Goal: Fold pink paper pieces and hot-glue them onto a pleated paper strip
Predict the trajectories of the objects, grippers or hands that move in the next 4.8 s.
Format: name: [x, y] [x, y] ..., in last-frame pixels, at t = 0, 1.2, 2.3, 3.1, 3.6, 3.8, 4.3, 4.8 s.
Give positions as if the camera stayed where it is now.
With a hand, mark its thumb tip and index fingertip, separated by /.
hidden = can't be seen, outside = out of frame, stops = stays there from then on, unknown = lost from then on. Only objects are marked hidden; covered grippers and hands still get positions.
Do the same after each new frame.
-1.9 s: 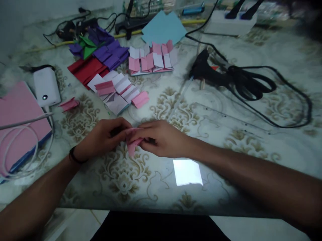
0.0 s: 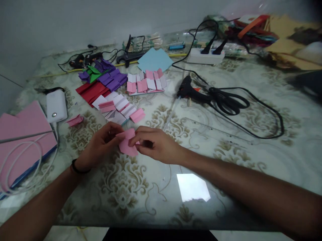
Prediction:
folded pink paper piece: [128, 143] [131, 135] [132, 145] [132, 150] [130, 146] [128, 143] [128, 143] [130, 132]
left hand: [125, 135]/[122, 133] [130, 147]/[126, 145] [133, 148]/[129, 147] [131, 146]/[121, 156] [130, 144]/[120, 153] [128, 140]/[124, 146] [128, 143]/[124, 147] [129, 140]/[118, 126]
right hand: [136, 146]/[130, 147] [134, 137]/[137, 139] [133, 142]/[136, 143] [133, 144]/[143, 152] [131, 144]/[140, 151] [131, 143]/[139, 150] [133, 141]/[133, 135] [135, 139]/[133, 134]

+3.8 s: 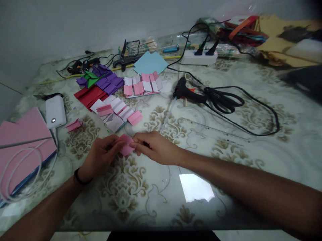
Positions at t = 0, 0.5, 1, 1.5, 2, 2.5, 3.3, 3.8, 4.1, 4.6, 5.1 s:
folded pink paper piece: [126, 145] [126, 145] [128, 135] [129, 139] [130, 140] [129, 138] [130, 146] [131, 148] [129, 147] [127, 145] [126, 150]
left hand: [125, 143]/[123, 149] [126, 145]/[122, 150] [126, 142]/[116, 130] [123, 146]/[124, 145] [124, 145]/[124, 142] [124, 142]/[122, 139] [128, 148]/[127, 149] [126, 149]/[125, 151] [127, 148]/[126, 152] [124, 145]/[126, 147] [127, 149]/[123, 155]
right hand: [129, 146]/[137, 153] [130, 144]/[131, 138] [132, 141]/[131, 137] [138, 144]/[132, 145] [139, 141]/[133, 144] [132, 141]/[134, 124] [131, 149]/[142, 150] [130, 150]/[141, 151] [130, 147]/[141, 150] [130, 146]/[141, 152] [130, 150]/[144, 153]

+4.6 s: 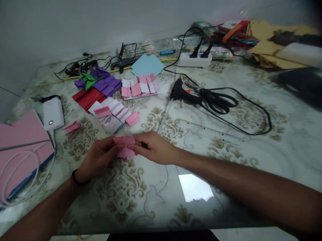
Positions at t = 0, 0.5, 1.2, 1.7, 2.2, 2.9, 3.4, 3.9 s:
folded pink paper piece: [125, 147] [124, 151] [123, 153] [124, 152] [127, 150] [124, 145] stops
left hand: [122, 147]/[124, 148] [125, 150]/[122, 157] [123, 149]/[117, 157] [125, 146]/[124, 152] [125, 149]/[119, 157] [123, 144]/[121, 149] [125, 147]/[125, 148] unknown

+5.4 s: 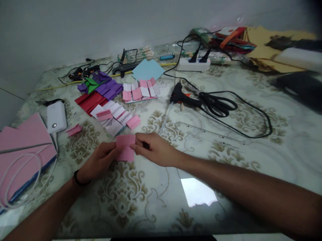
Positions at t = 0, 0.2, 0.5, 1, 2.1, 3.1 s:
folded pink paper piece: [126, 147] [127, 149] [126, 154] [129, 158] [125, 146] [125, 146]
left hand: [123, 147]/[119, 158] [124, 149]/[118, 160] [126, 153]/[121, 163] [128, 156]/[125, 166] [123, 145]/[121, 136] [124, 150]/[120, 146]
right hand: [130, 148]/[139, 152] [129, 150]/[140, 155] [130, 154]/[140, 156] [131, 159]/[137, 159] [131, 145]/[132, 143] [128, 155]/[130, 147]

